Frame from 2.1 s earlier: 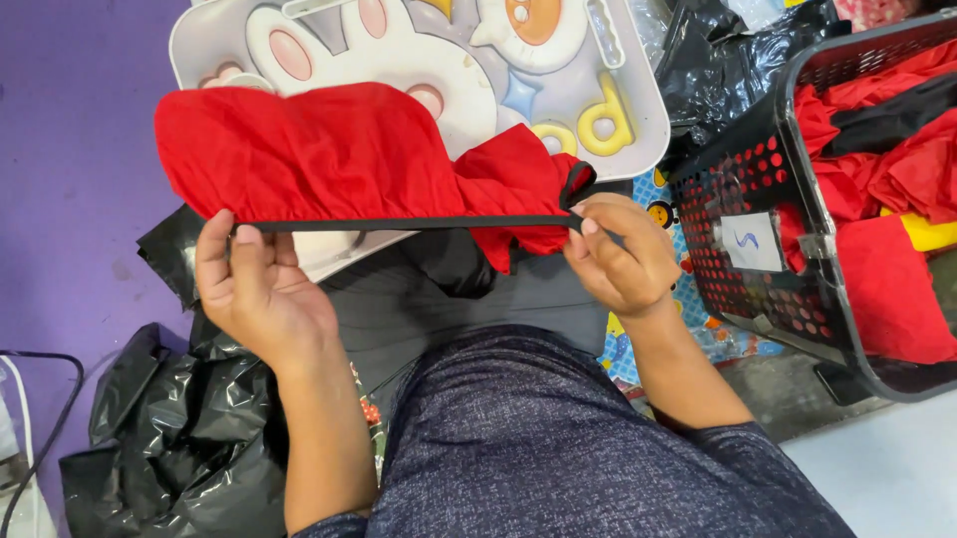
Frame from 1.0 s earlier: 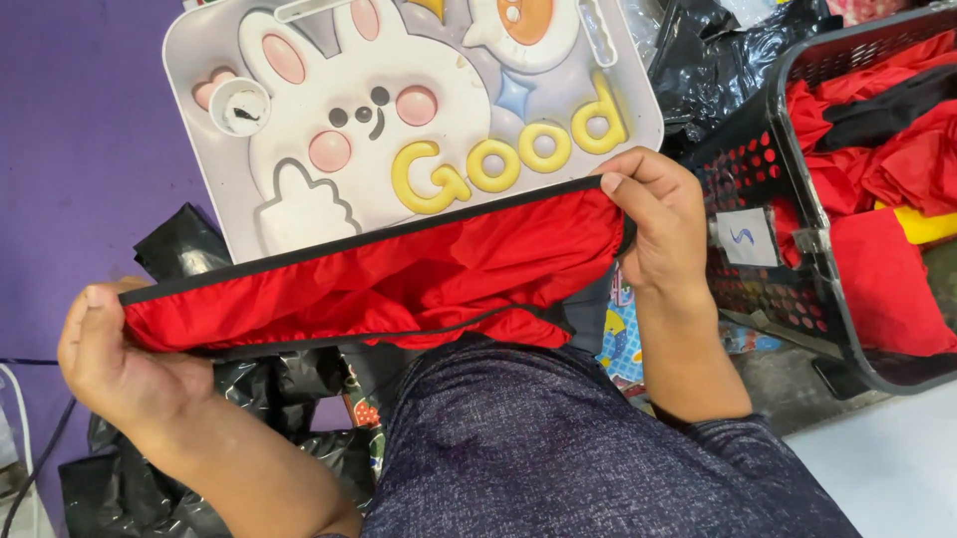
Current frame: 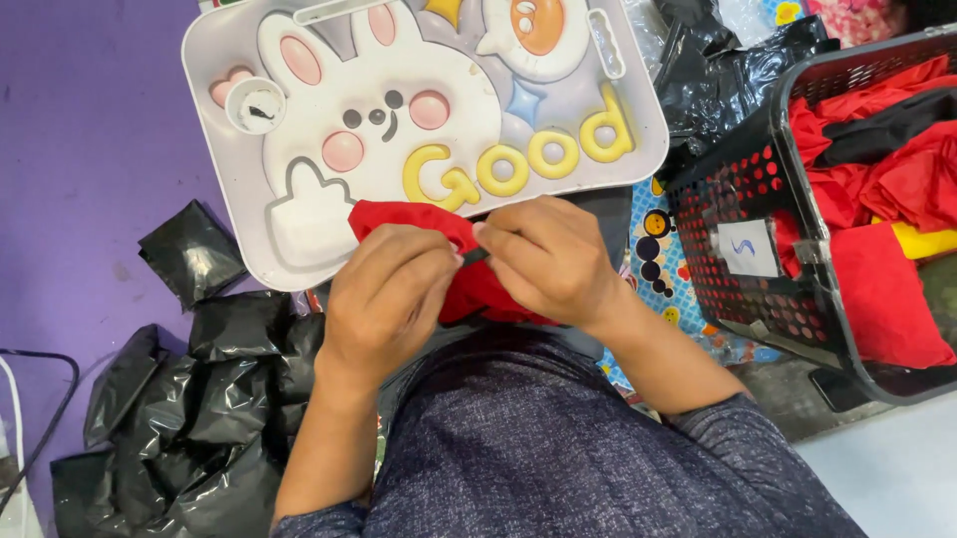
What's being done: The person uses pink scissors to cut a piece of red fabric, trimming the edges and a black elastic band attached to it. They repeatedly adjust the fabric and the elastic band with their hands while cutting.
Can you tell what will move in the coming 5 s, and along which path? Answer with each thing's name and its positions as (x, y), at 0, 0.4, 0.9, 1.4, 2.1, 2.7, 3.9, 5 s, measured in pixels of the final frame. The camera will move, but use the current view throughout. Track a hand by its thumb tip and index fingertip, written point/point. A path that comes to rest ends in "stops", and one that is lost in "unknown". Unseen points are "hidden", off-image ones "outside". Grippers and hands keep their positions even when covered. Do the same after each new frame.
red fabric with black elastic band: (461, 266) (470, 233) (483, 206) (462, 218) (481, 199) (477, 244) (514, 226) (497, 247)
left hand: (456, 243)/(457, 256) (378, 241)/(379, 270) (308, 234)/(306, 274) (389, 207)/(394, 199) (335, 213)/(333, 243) (300, 231)/(294, 227) (388, 240)/(409, 245) (462, 247)/(402, 211)
right hand: (484, 236)/(481, 239) (582, 201)/(574, 212) (689, 189)/(691, 189) (565, 183)/(577, 161) (637, 123)/(633, 129) (639, 181)/(639, 176) (643, 172)/(655, 169) (594, 183)/(606, 151)

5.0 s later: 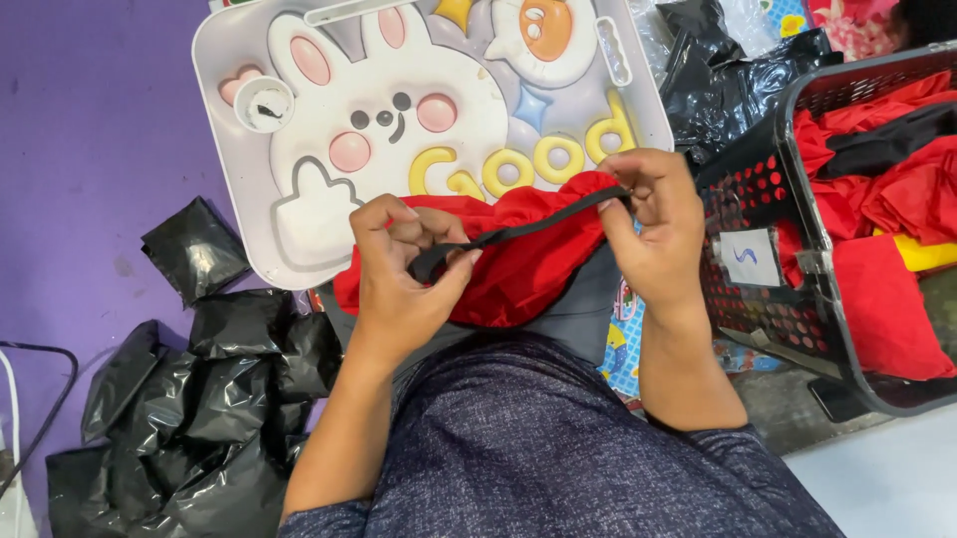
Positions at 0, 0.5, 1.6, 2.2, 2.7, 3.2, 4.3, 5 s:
red fabric with black elastic band: (505, 251) (482, 263) (497, 277) (488, 285) (485, 287) (490, 294) (485, 276) (485, 279)
left hand: (471, 250)/(412, 213) (460, 244)/(449, 219) (479, 259)/(498, 249) (486, 278)/(488, 278) (489, 272)/(482, 281) (499, 259)/(502, 267) (482, 222)/(491, 239) (482, 223)/(491, 237)
right hand: (603, 189)/(616, 158) (507, 235)/(501, 230) (529, 230)/(518, 232) (513, 246)/(505, 242) (500, 246)/(497, 244) (503, 246)/(503, 250) (610, 305)/(619, 301) (610, 312)/(609, 302)

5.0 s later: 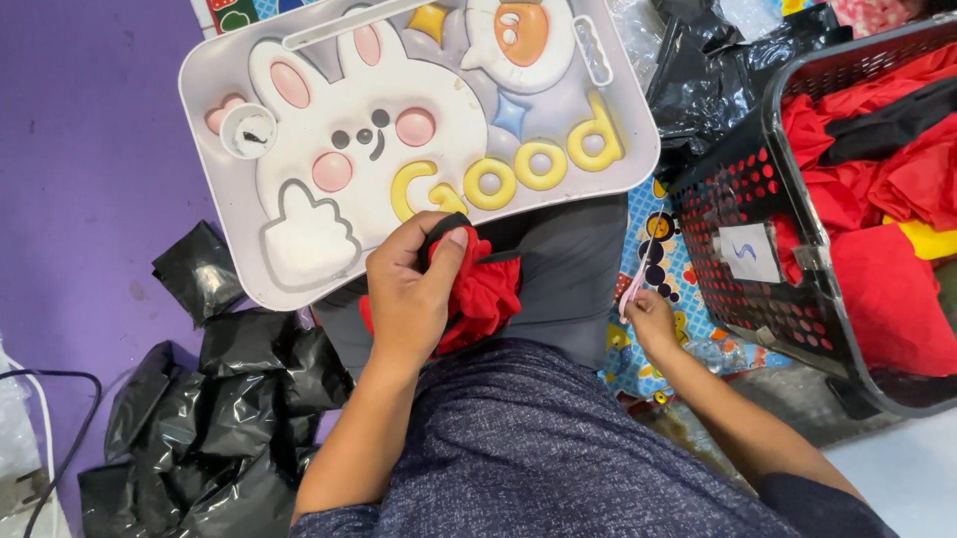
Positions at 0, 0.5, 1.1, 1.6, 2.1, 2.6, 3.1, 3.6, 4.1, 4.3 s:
red fabric with black elastic band: (471, 288) (480, 298) (472, 303) (470, 304) (470, 306) (468, 309) (437, 288) stops
pink-handled scissors: (637, 278) (581, 264) (540, 275) (538, 280) (544, 279) (539, 278) (543, 287) (534, 284) (561, 265) (543, 286)
left hand: (465, 232)/(476, 246) (462, 247)/(471, 251) (462, 263)/(475, 261) (462, 268)/(471, 278) (458, 267)/(469, 274) (457, 275)/(461, 287) (456, 256)/(466, 258) stops
right hand: (625, 309)/(624, 299) (568, 324)/(585, 291) (549, 318)/(566, 296) (558, 321)/(566, 308) (551, 337)/(571, 304) (572, 310)/(567, 304) (540, 348)/(570, 310) (540, 330)/(562, 307) (556, 336)/(577, 306) (546, 347)/(568, 314)

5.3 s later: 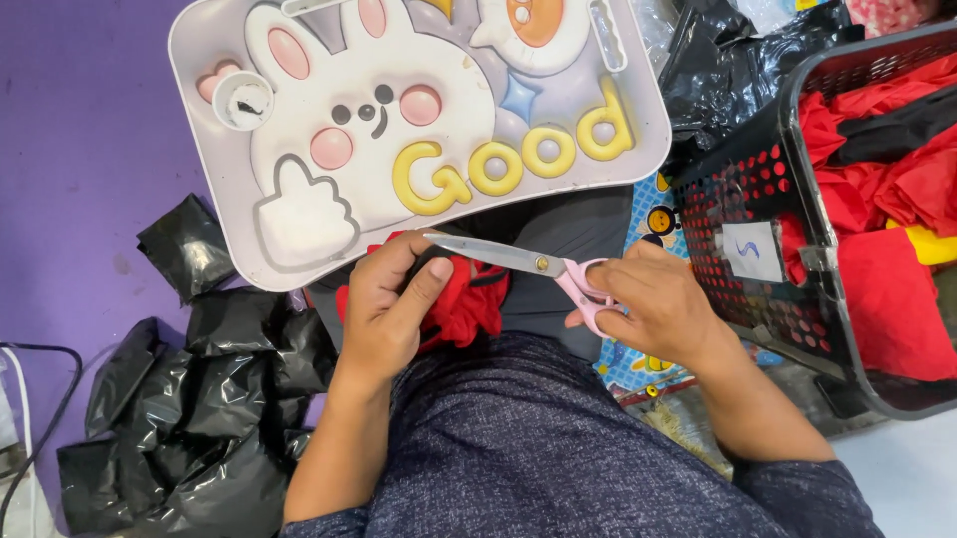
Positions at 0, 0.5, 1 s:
pink-handled scissors: (544, 266) (533, 279) (530, 281)
left hand: (443, 262)/(458, 276) (434, 254)/(453, 249) (433, 259)/(448, 253)
right hand: (585, 297)/(581, 281) (554, 340)/(566, 307) (560, 345)/(571, 316)

